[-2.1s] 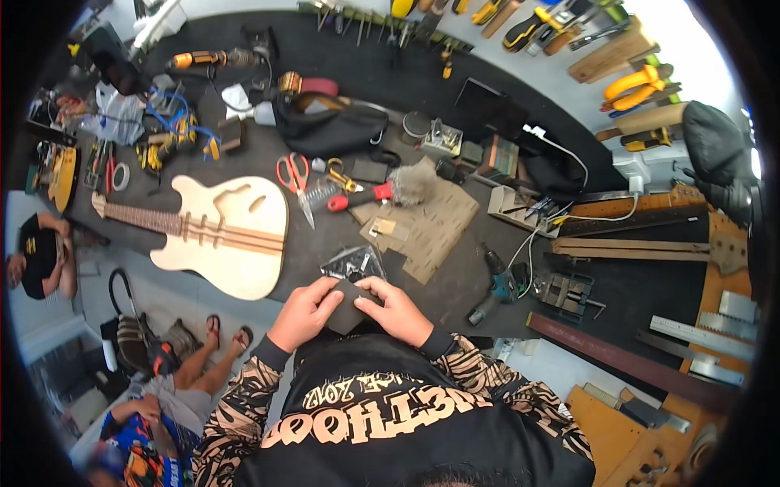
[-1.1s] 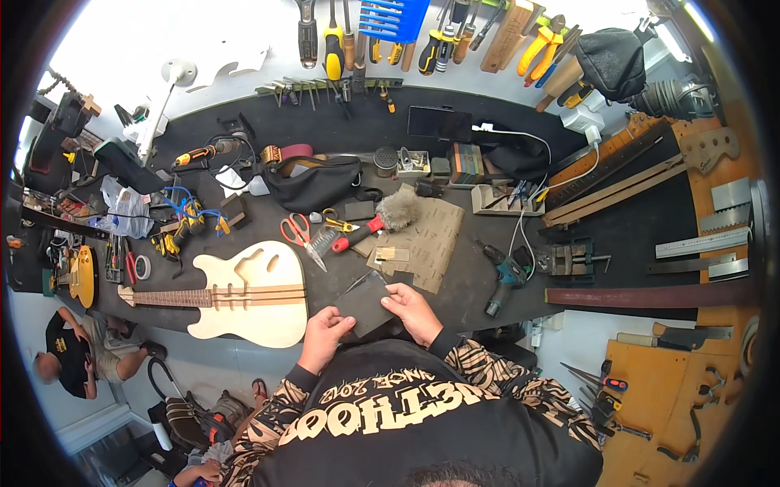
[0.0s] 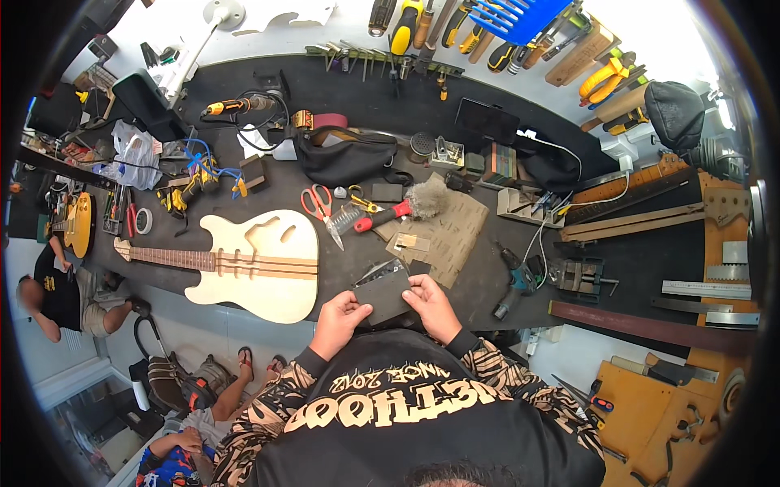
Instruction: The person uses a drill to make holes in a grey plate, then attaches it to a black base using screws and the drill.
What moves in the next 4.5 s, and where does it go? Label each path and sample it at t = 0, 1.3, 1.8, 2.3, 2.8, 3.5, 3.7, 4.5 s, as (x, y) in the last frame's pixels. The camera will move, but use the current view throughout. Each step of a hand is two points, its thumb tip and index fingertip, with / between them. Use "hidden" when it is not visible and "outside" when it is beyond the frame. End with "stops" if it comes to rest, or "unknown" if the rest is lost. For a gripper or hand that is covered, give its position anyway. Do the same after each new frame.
grey rectangular plate: (384, 296) (388, 312) (380, 314) (370, 310) (363, 314) (365, 310) (370, 300) (379, 286)
black palm sander base: (381, 272) (381, 272) (381, 272) (389, 274) (385, 282) (382, 285) (388, 277) (403, 307)
left hand: (369, 307)/(362, 309) (374, 331)/(367, 325) (364, 335)/(356, 328) (353, 325)/(348, 323) (344, 328)/(343, 324) (345, 327)/(344, 324) (351, 321)/(352, 319) (362, 301)/(355, 306)
right hand: (404, 293)/(402, 283) (414, 306)/(417, 292) (406, 311)/(411, 297) (396, 311)/(405, 290) (388, 323)/(398, 297) (394, 310)/(405, 302) (403, 302)/(406, 287) (398, 276)/(404, 268)

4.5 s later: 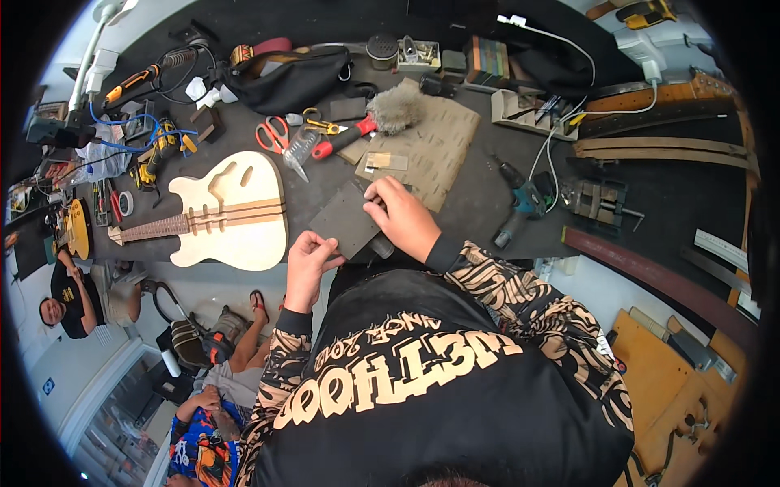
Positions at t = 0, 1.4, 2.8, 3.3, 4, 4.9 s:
black palm sander base: (378, 241) (373, 250) (367, 256) stops
left hand: (332, 238)/(325, 245) (349, 239)/(318, 205) (348, 240)/(316, 208) (349, 242)/(318, 207) (359, 227)/(329, 192) (359, 225)/(327, 192)
right hand: (366, 207)/(373, 196) (364, 183)/(371, 176) outside (355, 44)/(355, 47) (381, 196)/(382, 189) (385, 198)/(376, 190)

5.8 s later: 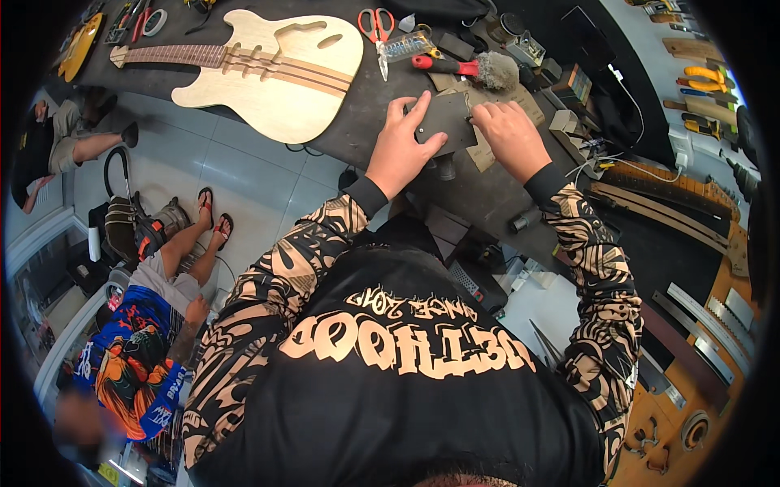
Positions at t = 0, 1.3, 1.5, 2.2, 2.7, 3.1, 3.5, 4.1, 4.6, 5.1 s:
grey rectangular plate: (444, 123) (439, 127) (434, 126) (438, 126) (478, 128) (494, 134) (494, 138) (517, 141) (520, 139) (529, 133)
small thin metal tool: (469, 118) (473, 116) (467, 116) (469, 117) (494, 144) (494, 174) (492, 192) (485, 160) outside hidden
left hand: (443, 138)/(427, 93) (447, 137)/(429, 92) (442, 137)/(424, 92) (448, 140)/(431, 92) (438, 140)/(413, 90) (423, 140)/(390, 100) (422, 141)/(394, 108) (414, 137)/(385, 108) (408, 148)/(393, 129) (414, 145)/(394, 124)
right hand: (478, 121)/(483, 116) (486, 118)/(487, 112) (489, 119)/(483, 113) (477, 120)/(483, 120) (490, 149)/(493, 153) (485, 176)/(497, 175) (477, 193)/(495, 188) (480, 159)/(484, 165) outside (545, 136)/(555, 133)

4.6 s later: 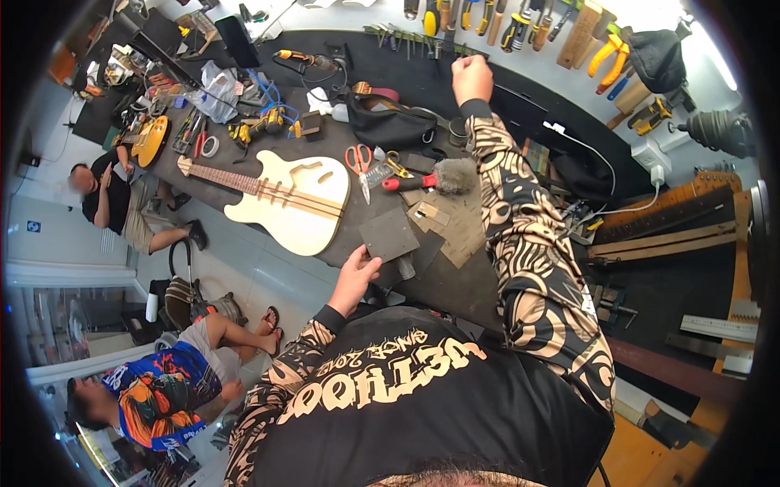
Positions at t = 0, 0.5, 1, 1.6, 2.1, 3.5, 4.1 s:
black palm sander base: (401, 268) (401, 268) (401, 268) (401, 267) (401, 267) (409, 229) (409, 224)
teal cordless drill: (527, 287) (527, 287) (527, 278) (424, 204) (265, 235) (360, 229) (360, 237)
left hand: (378, 257)/(372, 243) (378, 254)/(371, 238) (364, 250)/(356, 241) (360, 228)/(411, 251) (273, 252)/(286, 226) (342, 248)/(370, 213) (333, 246)/(372, 214)
right hand: (456, 58)/(463, 63) (523, 220)/(534, 213) (521, 275)/(535, 260) (451, 178)/(441, 145) (385, 238)/(405, 196) (400, 243)/(413, 243) (395, 241)/(408, 233)

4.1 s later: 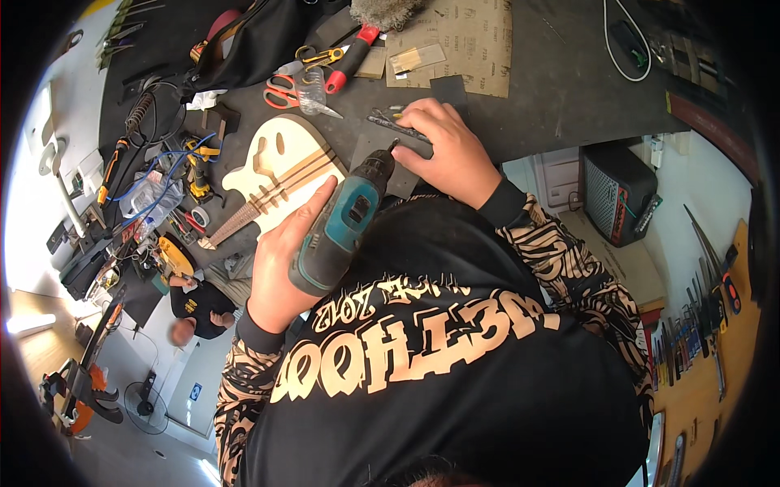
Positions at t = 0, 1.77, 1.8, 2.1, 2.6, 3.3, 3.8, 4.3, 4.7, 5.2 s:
black palm sander base: (392, 117) (403, 119) (403, 119) (443, 167) (410, 108) stops
left hand: (334, 251)/(330, 181) (344, 237)/(337, 159) (344, 238)/(336, 157) (351, 238)/(340, 155) (349, 242)/(345, 158) (348, 235)/(346, 156) (351, 237)/(350, 156) (354, 234)/(349, 158) stops
right hand: (398, 149)/(404, 123) (405, 150)/(386, 113) (407, 148)/(383, 112) (413, 158)/(372, 129) (413, 151)/(371, 127) stops

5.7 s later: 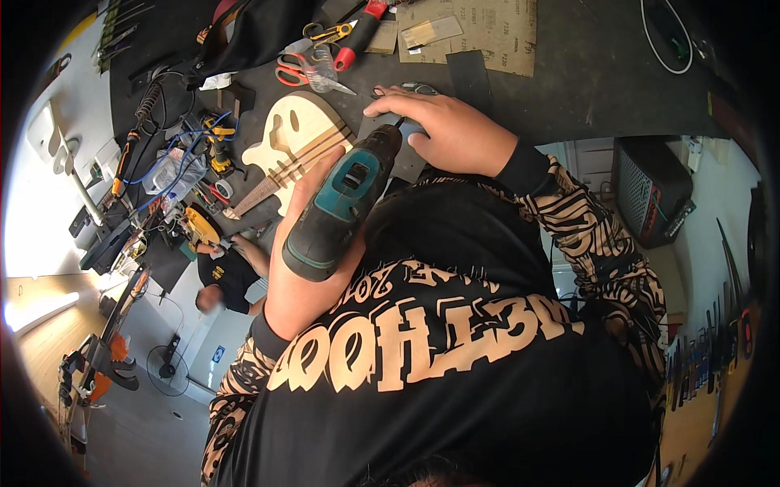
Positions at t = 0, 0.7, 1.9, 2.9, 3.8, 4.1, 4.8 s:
grey rectangular plate: (402, 146) (404, 148) (399, 130) (398, 144) (395, 145) (394, 145) (410, 142)
black palm sander base: (418, 90) (417, 92) (414, 106) (441, 163) (439, 163) (439, 162) hidden
teal cordless drill: (344, 196) (345, 196) (355, 199) (350, 251) (346, 248) (348, 245) (353, 242)
left hand: (352, 227)/(338, 152) (357, 224)/(341, 154) (363, 235)/(344, 158) (363, 273)/(335, 224) (360, 271)/(329, 218) stops
right hand: (418, 128)/(372, 108) (418, 129)/(372, 109) (418, 117)/(398, 94) (390, 137)/(374, 108) (385, 135)/(373, 109) (383, 132)/(373, 108) (393, 138)/(368, 118)

